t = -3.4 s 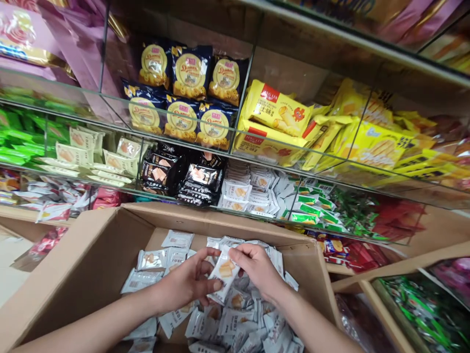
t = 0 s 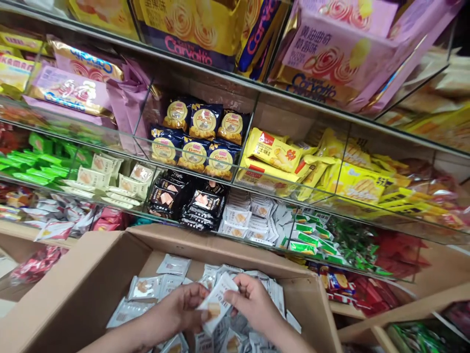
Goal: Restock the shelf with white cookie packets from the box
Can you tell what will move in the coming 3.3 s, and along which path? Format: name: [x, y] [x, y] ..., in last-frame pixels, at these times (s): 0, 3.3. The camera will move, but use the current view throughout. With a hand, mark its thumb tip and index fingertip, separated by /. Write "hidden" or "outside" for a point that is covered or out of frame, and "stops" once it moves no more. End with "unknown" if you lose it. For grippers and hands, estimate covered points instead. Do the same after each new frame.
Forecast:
left hand: [216, 311]/[213, 305] [207, 331]/[209, 330]
right hand: [224, 295]/[228, 297] [207, 334]/[209, 339]

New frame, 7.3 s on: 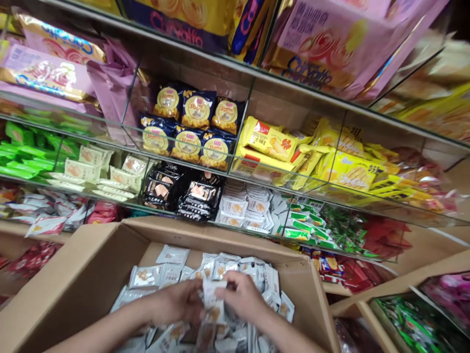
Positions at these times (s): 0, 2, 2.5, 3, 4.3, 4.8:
right hand: [215, 294]/[219, 295] [262, 204]/[257, 202] unknown

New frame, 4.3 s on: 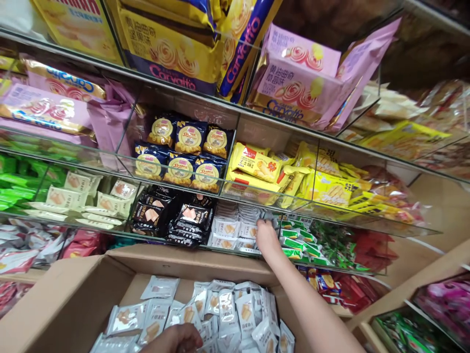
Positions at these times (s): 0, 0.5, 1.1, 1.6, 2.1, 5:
white cookie packet: hidden hidden [208, 313] [209, 309] [261, 233] hidden
right hand: [263, 229]/[256, 228] [259, 230]/[256, 219] [209, 319]/[208, 304] [216, 304]/[218, 301] [268, 238]/[263, 236] [252, 229]/[246, 228]

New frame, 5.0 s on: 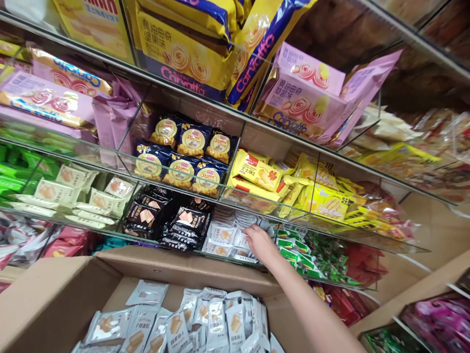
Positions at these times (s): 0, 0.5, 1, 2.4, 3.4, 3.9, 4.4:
white cookie packet: hidden hidden [182, 352] [224, 300] [246, 251] stops
right hand: [248, 237]/[243, 236] [247, 240]/[241, 235] [253, 242]/[248, 233] [243, 293]/[237, 283] [255, 251]/[253, 238] [211, 347]/[206, 335] outside

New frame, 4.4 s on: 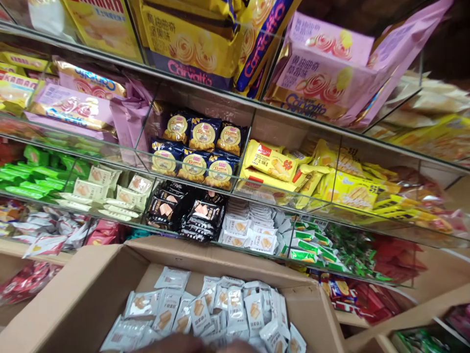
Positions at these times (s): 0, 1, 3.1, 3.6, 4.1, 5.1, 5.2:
white cookie packet: hidden [220, 302] [263, 243] stops
white cookie packet: hidden hidden hidden hidden [213, 310] [220, 290] [218, 294]
left hand: outside/[207, 350] [213, 307]/[208, 288] unknown
right hand: outside [237, 318]/[235, 283] [219, 340]/[223, 328] unknown

